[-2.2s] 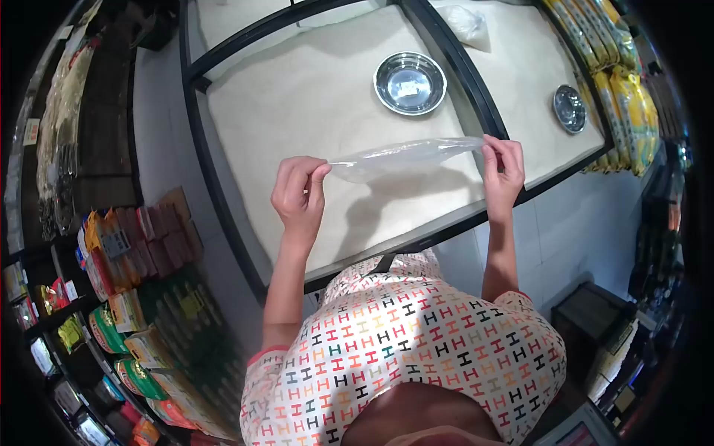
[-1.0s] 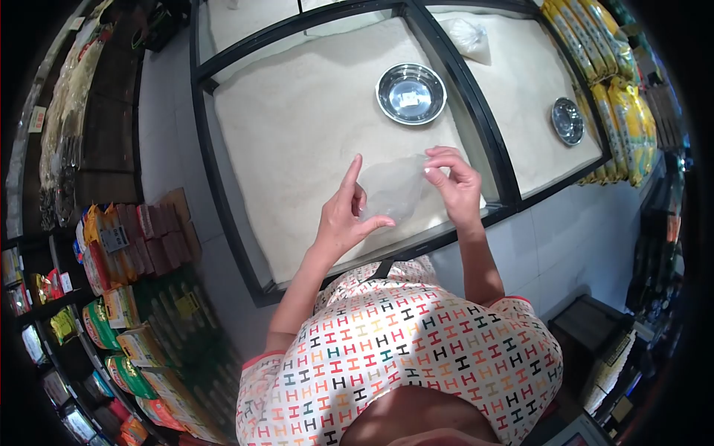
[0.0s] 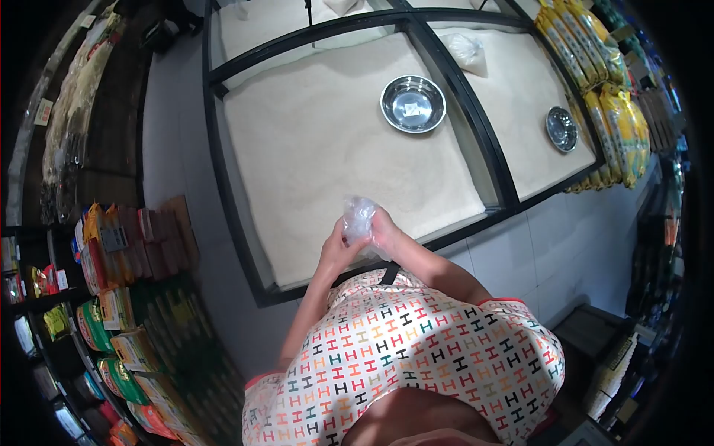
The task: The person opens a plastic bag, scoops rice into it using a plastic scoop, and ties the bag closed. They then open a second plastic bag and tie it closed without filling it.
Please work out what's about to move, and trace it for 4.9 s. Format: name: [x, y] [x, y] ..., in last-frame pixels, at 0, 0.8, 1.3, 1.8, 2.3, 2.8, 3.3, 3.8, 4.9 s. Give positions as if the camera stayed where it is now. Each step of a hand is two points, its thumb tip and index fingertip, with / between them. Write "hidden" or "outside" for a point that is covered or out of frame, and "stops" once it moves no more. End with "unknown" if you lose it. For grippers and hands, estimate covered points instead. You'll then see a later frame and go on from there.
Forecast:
empty clear plastic bag: [358, 220] [283, 263] [297, 262] stops
clear plastic rice bag: [465, 52] [465, 52] [465, 52] [465, 52] [465, 52] [465, 52] [465, 52] [468, 55] [547, 134]
stainless steel bowl: [561, 129] [561, 129] [561, 129] [561, 129] [561, 129] [558, 129] [564, 101] [560, 94] [560, 94]
left hand: [368, 239]/[349, 215] [283, 266]/[277, 256] [276, 268]/[265, 267] [375, 211]/[353, 202] [454, 139]/[442, 124] [525, 112]/[513, 98] [500, 57]/[491, 42] [483, 45]/[477, 40] [555, 110]/[556, 111]
right hand: [358, 204]/[349, 204] [382, 246]/[384, 230] [489, 249]/[485, 236] [549, 228]/[544, 220] [581, 171]/[581, 165] [570, 141]/[573, 140] [575, 114]/[573, 114] [571, 117]/[566, 119] [582, 131]/[579, 124]

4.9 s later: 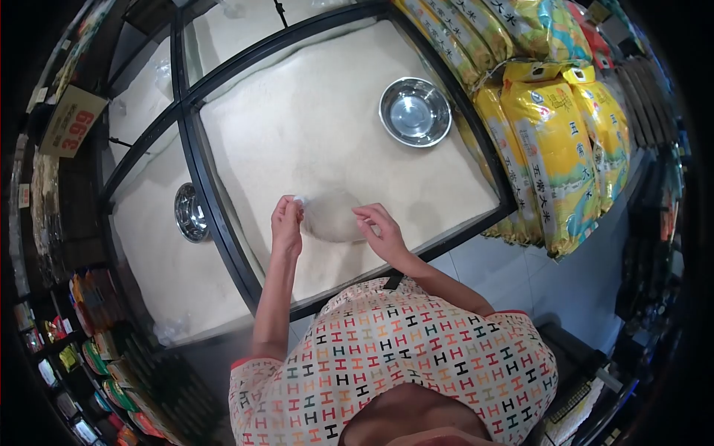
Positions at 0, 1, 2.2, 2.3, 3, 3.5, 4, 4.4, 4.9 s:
clear plastic rice bag: [332, 216] [348, 227] [373, 203] [372, 205] [379, 205] [386, 218] [386, 201] stops
left hand: [299, 201]/[299, 203] [351, 225]/[351, 223] [342, 223]/[333, 187] [343, 220]/[334, 188] [352, 180]/[343, 193] [338, 183]/[342, 188] [327, 197]/[328, 187] [333, 200]/[329, 188] [319, 189]/[317, 191]
right hand: [360, 223]/[356, 210] [353, 227]/[355, 220] [397, 221]/[405, 205] [385, 241]/[393, 209] [401, 208]/[398, 206] [428, 205]/[416, 204] [452, 198]/[439, 191] [438, 204]/[443, 184] [444, 199]/[446, 197]

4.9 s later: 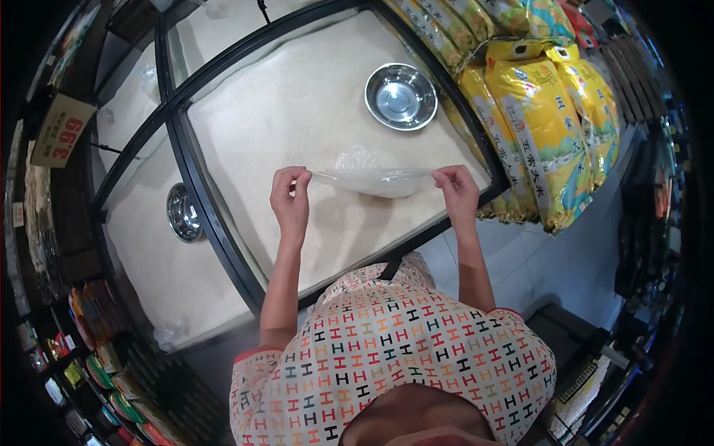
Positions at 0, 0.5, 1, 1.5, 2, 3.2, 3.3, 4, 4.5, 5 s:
clear plastic rice bag: [374, 180] [377, 183] [373, 183] [374, 181] [372, 172] [368, 209] [366, 204] [378, 202] [348, 224] [280, 262]
left hand: [309, 172]/[307, 175] [290, 171]/[292, 172] [284, 176]/[282, 173] [294, 174]/[286, 177] [279, 178]/[276, 171] [368, 202]/[366, 199] [360, 202]/[362, 202] [388, 224]/[365, 196] [339, 213]/[349, 205] [288, 263]/[270, 253]
right hand: [435, 175]/[437, 173] [459, 166]/[463, 162] [459, 164]/[460, 158] [458, 160]/[460, 156] [464, 158]/[462, 147] [354, 229]/[365, 168] [355, 217]/[362, 172] [382, 187]/[373, 180] [358, 232]/[352, 210] [359, 252]/[355, 247]

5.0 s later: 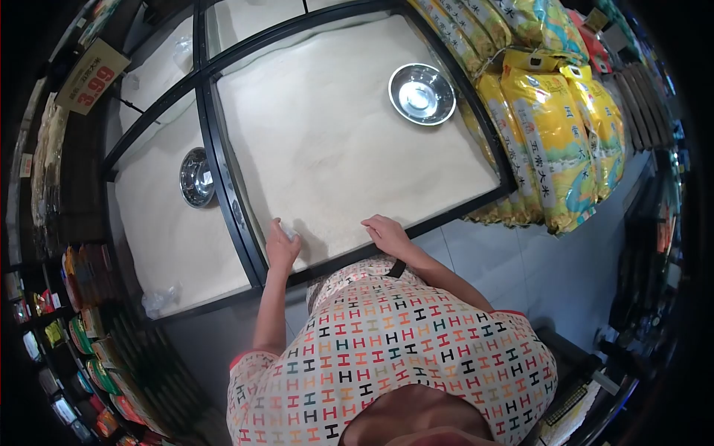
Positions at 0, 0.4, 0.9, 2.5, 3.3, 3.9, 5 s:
clear plastic rice bag: [287, 232] hidden hidden hidden hidden hidden [266, 293]
left hand: [295, 233]/[279, 221] [290, 250]/[286, 241] [297, 249]/[286, 245] [293, 248]/[286, 242] [294, 249]/[289, 242] [286, 244]/[283, 244] [280, 365]/[274, 362]
right hand: [369, 228]/[364, 224] [369, 230]/[364, 226] [352, 223]/[346, 212] [364, 162]/[378, 144] [414, 164]/[425, 148] [377, 196]/[378, 196] [265, 269]/[263, 264]

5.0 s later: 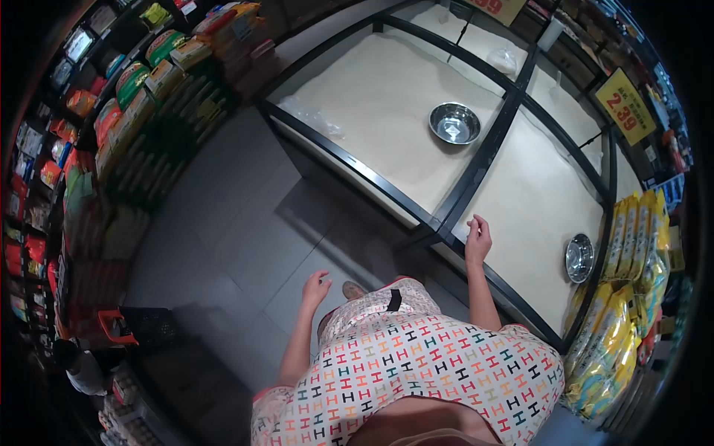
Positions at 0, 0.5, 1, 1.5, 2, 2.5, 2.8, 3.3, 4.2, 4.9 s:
left hand: [331, 282]/[327, 273] [296, 277]/[293, 271] [249, 190]/[248, 186] [231, 145]/[234, 142] [209, 109]/[212, 106] [232, 78]/[237, 77] [260, 46]/[264, 44] [297, 16]/[302, 16] outside outside
right hand: [474, 223]/[473, 219] [351, 183]/[348, 175] [283, 118]/[281, 112] [259, 91]/[263, 88] [246, 86]/[246, 82] [258, 57]/[259, 55] [285, 32]/[286, 29] [315, 11]/[317, 10] outside outside

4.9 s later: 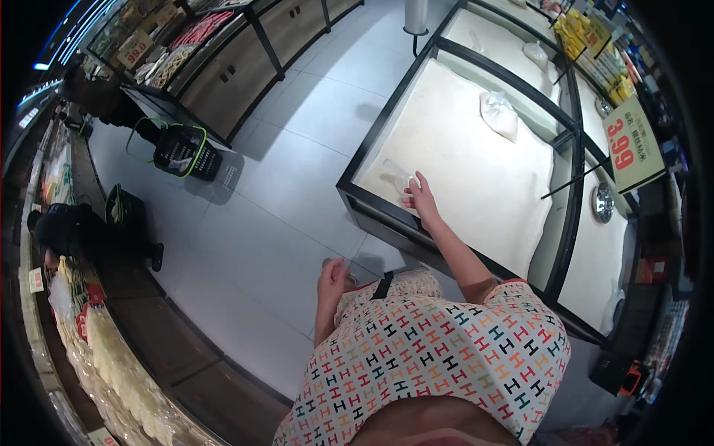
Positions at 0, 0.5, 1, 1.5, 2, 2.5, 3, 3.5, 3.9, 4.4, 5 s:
translucent plastic scoop: [404, 180] [399, 189] [389, 195] [404, 207] [416, 207] [436, 64] [428, 94] [434, 76] [416, 119] [446, 88] [443, 189]
left hand: [344, 270]/[342, 260] [273, 257]/[274, 249] [254, 195]/[258, 187] [273, 145]/[281, 140] [308, 105]/[319, 101] [365, 55]/[373, 54] [408, 57]/[415, 59] [428, 57]/[438, 50] [425, 73]/[437, 67] [423, 65]/[440, 61] [420, 70]/[435, 70]
right hand: [412, 180]/[416, 173] [402, 175]/[401, 179] [371, 186]/[376, 187] [374, 216]/[382, 216] [382, 218]/[400, 227] [432, 92]/[444, 82] [430, 123]/[436, 110] [429, 102]/[439, 93] [411, 155]/[421, 137] [441, 127]/[450, 109] [429, 219]/[442, 206]

